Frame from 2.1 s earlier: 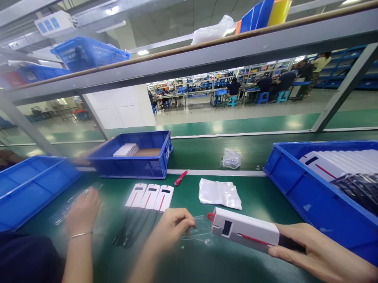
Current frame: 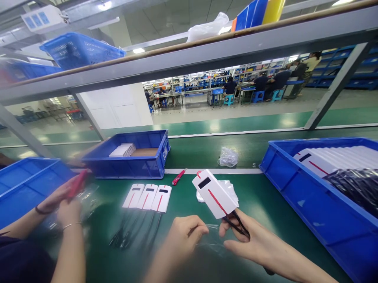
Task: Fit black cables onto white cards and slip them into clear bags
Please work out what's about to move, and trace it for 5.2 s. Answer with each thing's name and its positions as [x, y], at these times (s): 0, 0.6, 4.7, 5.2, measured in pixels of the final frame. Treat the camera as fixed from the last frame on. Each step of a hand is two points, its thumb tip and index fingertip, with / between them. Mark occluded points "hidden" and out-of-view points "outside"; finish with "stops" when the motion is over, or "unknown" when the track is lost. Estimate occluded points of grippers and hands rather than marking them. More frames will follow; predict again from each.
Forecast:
white card with red stripe and black cable: [215, 194] [204, 202] [262, 258] [263, 246]
clear plastic bag: [213, 241] [221, 235] [219, 252] [215, 243]
left hand: [203, 225]/[207, 239] [213, 228]/[215, 244] [207, 234]/[210, 248] [201, 227]/[203, 242]
right hand: [228, 243]/[222, 231] [218, 247]/[211, 231] [288, 259]/[301, 273] unknown

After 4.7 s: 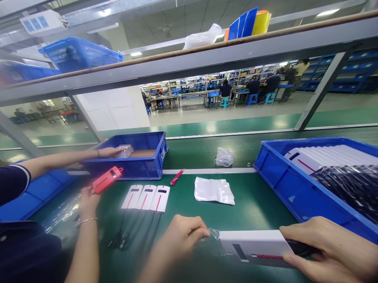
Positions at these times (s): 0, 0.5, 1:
white card with red stripe and black cable: [255, 248] [256, 237] [256, 228]
clear plastic bag: [216, 245] [212, 237] [217, 242]
left hand: [205, 229]/[208, 242] [199, 222]/[201, 237] [204, 225]/[205, 241]

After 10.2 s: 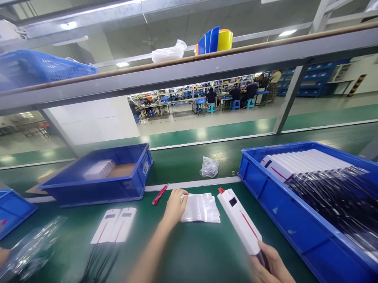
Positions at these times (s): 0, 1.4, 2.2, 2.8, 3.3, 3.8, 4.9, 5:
white card with red stripe and black cable: hidden [240, 218] [222, 187] [194, 211] [198, 210] hidden [193, 213] [191, 212]
clear plastic bag: [200, 208] [200, 202] [196, 219] [181, 265] [183, 252] [183, 251] [196, 263] [193, 268]
left hand: [186, 196]/[190, 196] [192, 191]/[195, 192] [193, 218]/[186, 221] [183, 236]/[181, 246] [185, 243]/[183, 246] [96, 242]/[100, 239] [193, 256]/[192, 270] [193, 258]/[191, 273]

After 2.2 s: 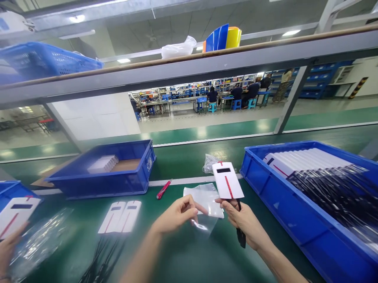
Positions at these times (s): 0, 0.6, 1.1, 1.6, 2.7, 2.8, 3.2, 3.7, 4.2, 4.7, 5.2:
white card with red stripe and black cable: [227, 182] [202, 203] [205, 203] hidden [200, 205] [199, 204] [207, 200] [209, 197] [200, 204] [206, 214] [240, 216]
clear plastic bag: [204, 211] [191, 251] [192, 241] [192, 239] [204, 250] [202, 254] [202, 255] [206, 268] [204, 257] [207, 263] [203, 254]
left hand: [201, 209]/[193, 212] [192, 226]/[189, 235] [193, 232]/[191, 235] [109, 229]/[113, 227] [202, 243]/[200, 256] [202, 245]/[200, 258] [201, 250]/[200, 260] [205, 254]/[198, 263] [205, 255]/[203, 258] [201, 237]/[202, 251] [193, 230]/[196, 250]
right hand: [219, 199]/[217, 203] [196, 230]/[195, 235] [193, 237]/[203, 245] unknown

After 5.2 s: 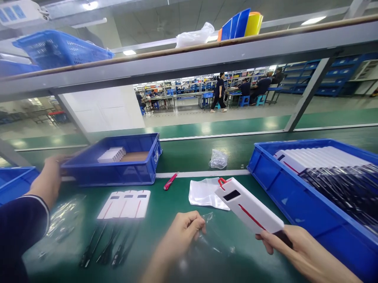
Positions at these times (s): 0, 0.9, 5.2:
white card with red stripe and black cable: [249, 208] [217, 202] [262, 275]
clear plastic bag: [214, 240] [228, 262] [216, 266]
left hand: [204, 217]/[206, 236] [222, 244]/[217, 248] [208, 249]/[205, 258]
right hand: [256, 231]/[266, 252] [221, 235]/[224, 241] [297, 281]/outside

